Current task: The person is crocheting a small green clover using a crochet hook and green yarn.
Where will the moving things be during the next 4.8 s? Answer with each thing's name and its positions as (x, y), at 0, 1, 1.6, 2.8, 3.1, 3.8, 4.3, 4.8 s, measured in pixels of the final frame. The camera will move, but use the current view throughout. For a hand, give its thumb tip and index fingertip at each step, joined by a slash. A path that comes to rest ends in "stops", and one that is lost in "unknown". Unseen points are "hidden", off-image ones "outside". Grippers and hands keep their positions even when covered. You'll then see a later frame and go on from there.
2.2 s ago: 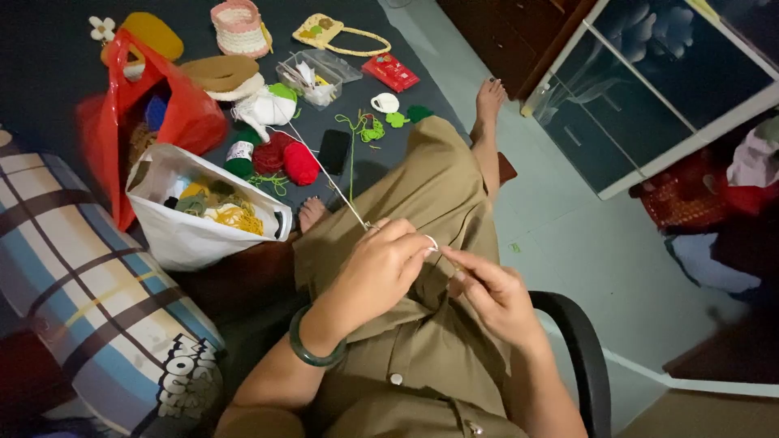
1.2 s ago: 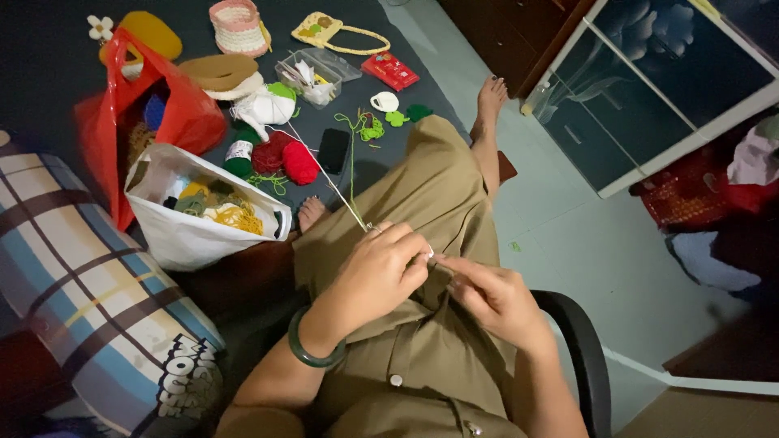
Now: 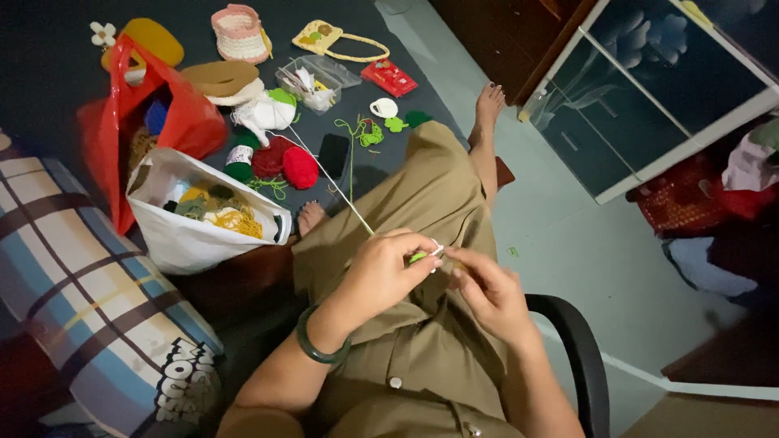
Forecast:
left hand: (433, 260)/(435, 250) (407, 243)/(411, 246) (440, 258)/(447, 240) (436, 250)/(442, 222) (432, 249)/(441, 221) (428, 251)/(438, 225) (432, 252)/(443, 235) (435, 255)/(440, 246)
right hand: (459, 272)/(448, 251) (467, 269)/(450, 240) (456, 273)/(444, 251) (453, 268)/(471, 243) (452, 269)/(470, 246) (452, 271)/(468, 239) (456, 274)/(449, 237) (462, 273)/(452, 243)

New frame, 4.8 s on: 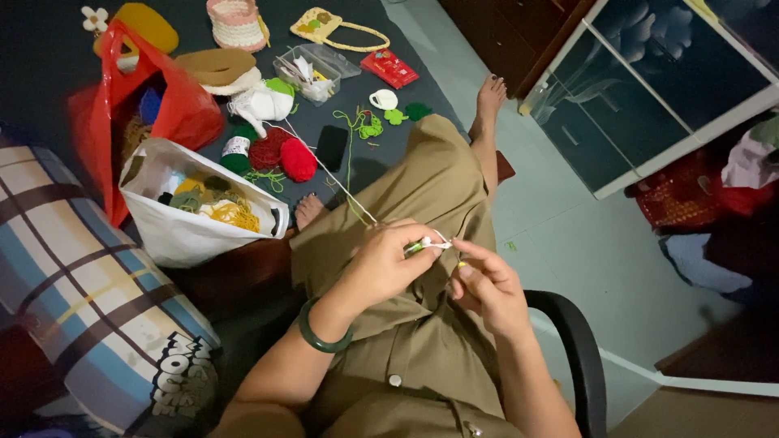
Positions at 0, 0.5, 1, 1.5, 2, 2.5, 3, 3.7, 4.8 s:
small green and white crochet piece: (424, 245) (438, 262) (441, 266) (435, 258) (418, 254) (437, 242) (450, 244) (421, 251) (428, 257)
left hand: (437, 252)/(443, 243) (425, 244)/(454, 246) (430, 258)/(457, 256) (441, 267)/(452, 262) (430, 258)/(430, 261) (440, 253)/(440, 246) (452, 255)/(453, 246) (434, 254)/(434, 254) (440, 268)/(452, 251)
right hand: (463, 269)/(454, 239) (467, 272)/(456, 243) (465, 275)/(454, 248) (470, 273)/(457, 248) (462, 281)/(446, 263) (468, 275)/(451, 248) (468, 267)/(460, 248) (464, 279)/(447, 257) (460, 281)/(444, 255)

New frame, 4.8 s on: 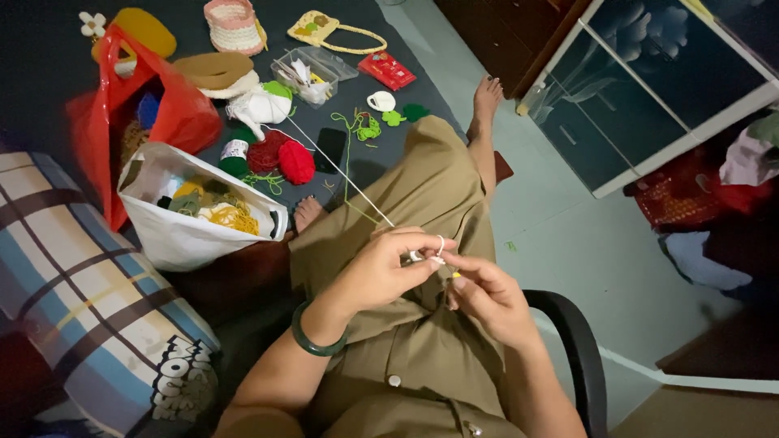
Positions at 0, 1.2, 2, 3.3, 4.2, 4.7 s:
yellow-handled crochet hook: (455, 275) (454, 269) (458, 264) (454, 268) (462, 268) (467, 261)
small green and white crochet piece: (425, 258) (433, 256) (437, 252) (432, 249) (435, 271) (443, 253)
left hand: (437, 268)/(449, 252) (436, 262)/(448, 252) (435, 255)/(444, 239) (428, 257)/(439, 248) (431, 259)/(446, 264) (442, 255)/(453, 235)
right hand: (457, 282)/(442, 256) (457, 276)/(443, 254) (457, 270)/(471, 240) (456, 271)/(450, 239) (467, 274)/(453, 245) (473, 266)/(459, 238)

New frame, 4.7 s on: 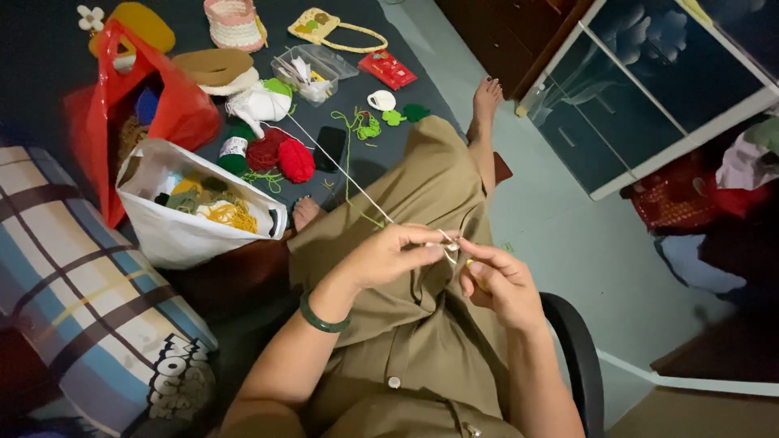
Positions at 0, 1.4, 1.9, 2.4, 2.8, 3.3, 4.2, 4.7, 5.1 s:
yellow-handled crochet hook: (469, 262) (457, 272) (456, 269) (457, 269) (458, 264) (460, 262) (462, 257) (461, 258) (454, 262)
small green and white crochet piece: (446, 253) (421, 247) (423, 244) (423, 244) (425, 243) (431, 241) (442, 245) (438, 242) (427, 240)
left hand: (445, 256)/(456, 236) (429, 255)/(430, 251) (426, 251)/(432, 245) (429, 250)/(435, 245) (430, 250)/(437, 244) (438, 247)/(445, 236) (445, 238)/(446, 235) (440, 240)/(446, 235) (429, 239)/(430, 239)
right hand: (474, 267)/(461, 239) (459, 277)/(443, 253) (463, 276)/(446, 255) (461, 275)/(443, 253) (459, 269)/(444, 245) (462, 267)/(452, 244) (462, 263)/(454, 244) (461, 264)/(455, 243) (457, 269)/(446, 247)

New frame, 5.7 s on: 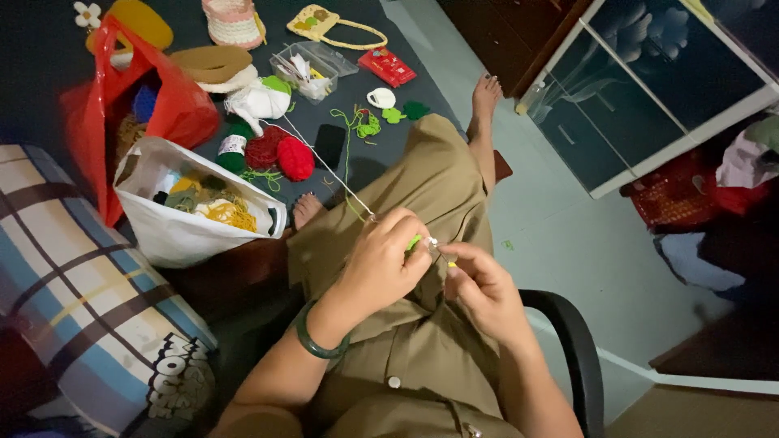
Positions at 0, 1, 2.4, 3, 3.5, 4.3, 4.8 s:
yellow-handled crochet hook: (452, 264) (467, 296) (464, 283) (461, 277) (459, 276) (467, 268) (465, 277)
small green and white crochet piece: (420, 242) (427, 295) (426, 262) (425, 258) (428, 262) (424, 253) (421, 256)
left hand: (424, 238)/(422, 241) (430, 263)/(448, 244) (448, 271)/(464, 237) (441, 262)/(460, 231) (442, 264)/(460, 244) (435, 263)/(444, 221) (426, 263)/(447, 229)
right hand: (453, 270)/(441, 248) (472, 304)/(455, 278) (467, 289)/(452, 262) (465, 284)/(447, 254) (465, 282)/(450, 255) (462, 274)/(484, 243) (462, 281)/(474, 245)

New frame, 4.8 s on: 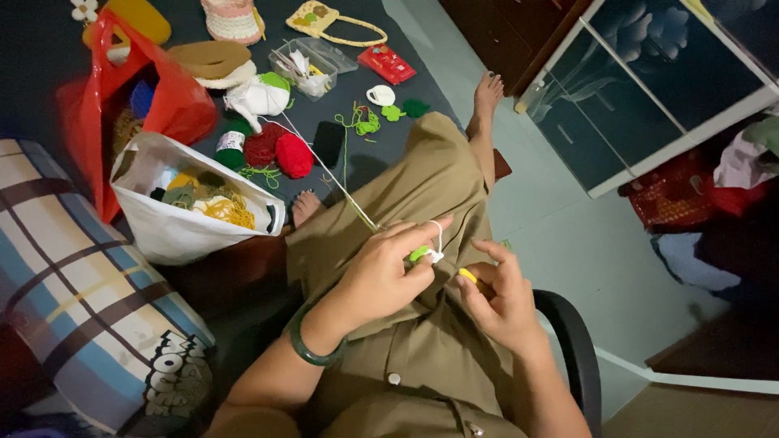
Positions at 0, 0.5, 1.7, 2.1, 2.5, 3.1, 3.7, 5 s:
yellow-handled crochet hook: (466, 275) (463, 281) (457, 281) (459, 273) (461, 257) (460, 273) (465, 274) (457, 272)
small green and white crochet piece: (424, 254) (427, 257) (437, 261) (445, 253) (452, 246) (427, 249) (430, 255) (422, 251)
left hand: (428, 261)/(449, 227) (425, 268)/(454, 230) (432, 261)/(450, 251) (433, 256)/(448, 251) (451, 250)/(465, 228) (433, 251)/(450, 238) (442, 268)/(456, 245) (440, 260)/(451, 231)
right hand: (464, 279)/(476, 243) (473, 285)/(458, 252) (464, 288)/(446, 266) (460, 281)/(446, 258) (469, 263)/(459, 241) (467, 280)/(449, 252) (471, 280)/(451, 252) (463, 278)/(447, 254)

